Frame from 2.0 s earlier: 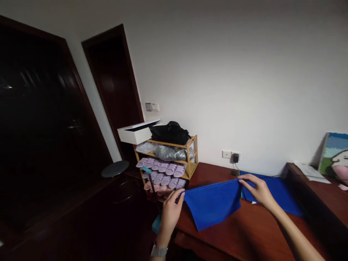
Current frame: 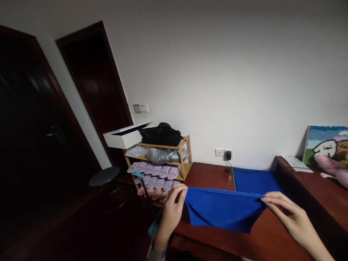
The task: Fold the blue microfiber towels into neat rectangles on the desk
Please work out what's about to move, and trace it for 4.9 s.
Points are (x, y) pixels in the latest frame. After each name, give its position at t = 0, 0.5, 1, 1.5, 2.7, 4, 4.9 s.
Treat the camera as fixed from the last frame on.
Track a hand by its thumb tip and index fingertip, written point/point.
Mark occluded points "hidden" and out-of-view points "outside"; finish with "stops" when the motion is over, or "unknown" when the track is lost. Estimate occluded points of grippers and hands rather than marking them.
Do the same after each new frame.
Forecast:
blue microfiber towel: (224, 208) (226, 226) (234, 211) (231, 215) (212, 214) stops
left hand: (184, 190)/(187, 189) (186, 190)/(189, 190) (196, 195)/(198, 197) (200, 213)/(203, 216) (185, 225)/(186, 226) (204, 194)/(204, 187) (205, 193)/(205, 185)
right hand: (267, 204)/(262, 200) (269, 206)/(263, 201) (280, 204)/(274, 199) (224, 172)/(219, 169) (235, 225)/(236, 215) (230, 201)/(234, 195) (226, 198)/(229, 192)

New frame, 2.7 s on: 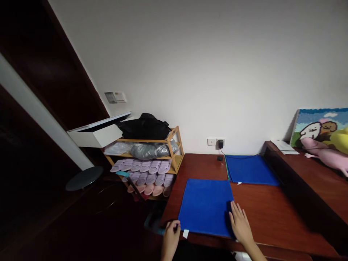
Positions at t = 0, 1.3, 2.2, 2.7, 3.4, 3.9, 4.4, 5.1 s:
blue microfiber towel: (207, 207) (209, 208) (207, 208) (208, 208) (208, 207) (206, 207) (200, 204) (201, 204)
left hand: (179, 223)/(180, 223) (198, 187)/(197, 179) (199, 185)/(198, 178) (203, 188)/(201, 181) (207, 187)/(205, 178) (190, 182)/(187, 175) (217, 190)/(216, 181) (221, 188)/(221, 180)
right hand: (230, 213)/(230, 203) (224, 190)/(227, 183) (219, 188)/(222, 181) stops

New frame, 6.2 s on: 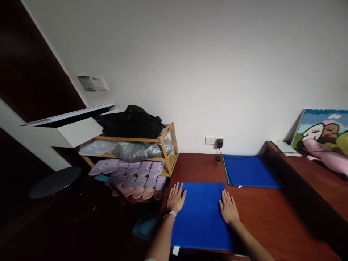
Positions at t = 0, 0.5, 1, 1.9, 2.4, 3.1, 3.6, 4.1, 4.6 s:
left hand: (185, 191)/(181, 183) (223, 202)/(221, 191) (188, 201)/(182, 191) (215, 212)/(213, 199) (184, 209)/(179, 199) (204, 221)/(201, 206) (185, 216)/(180, 204) (209, 224)/(206, 209) (172, 233)/(169, 218)
right hand: (220, 200)/(223, 191) (221, 203)/(221, 192) (220, 200)/(223, 191) (223, 212)/(225, 200) (223, 211)/(225, 200) (224, 220)/(226, 207) (224, 219)/(225, 205) unknown

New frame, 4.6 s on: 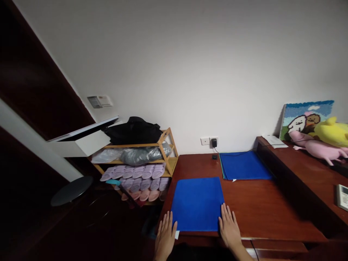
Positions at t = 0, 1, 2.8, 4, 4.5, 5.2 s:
left hand: (174, 224)/(171, 212) (185, 226)/(183, 213) (185, 225)/(183, 212) (218, 212)/(218, 200) (185, 226)/(183, 212) (215, 193)/(214, 184)
right hand: (219, 218)/(220, 206) (218, 224)/(218, 212) (210, 175)/(201, 181) (220, 231)/(219, 217) (221, 227)/(220, 213) (215, 200)/(216, 191)

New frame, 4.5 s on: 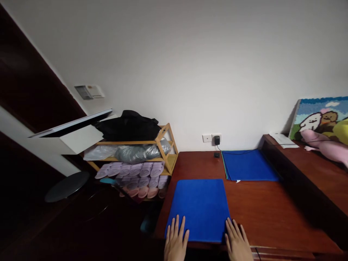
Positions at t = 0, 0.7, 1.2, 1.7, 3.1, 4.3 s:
left hand: (185, 231)/(183, 216) (217, 196)/(216, 186) (190, 191)/(187, 182) (193, 189)/(189, 181) (190, 199)/(186, 189) (181, 202)/(177, 192)
right hand: (224, 233)/(223, 217) (218, 202)/(219, 193) (217, 192)/(218, 183) (217, 188)/(219, 180) (217, 188)/(219, 180) (238, 177)/(237, 171)

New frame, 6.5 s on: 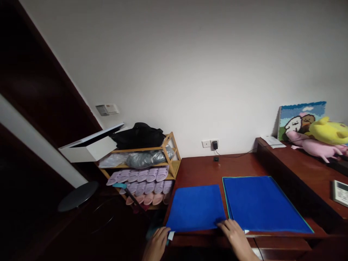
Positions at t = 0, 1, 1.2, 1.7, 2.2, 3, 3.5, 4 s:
blue microfiber towel: (197, 207) (261, 169) (260, 176) (258, 200) (257, 199) (255, 203) (252, 204) (249, 204)
left hand: (166, 232)/(171, 230) (227, 159)/(230, 158) (235, 183)/(239, 182) (239, 224)/(244, 224) (239, 220)/(240, 208) (232, 227)/(234, 213) (223, 221)/(224, 209) (205, 211)/(206, 204)
right hand: (226, 229)/(215, 222) (302, 159)/(293, 154) (305, 184)/(298, 179) (297, 224)/(292, 221) (298, 216)/(299, 217) (296, 222)/(295, 225) unknown

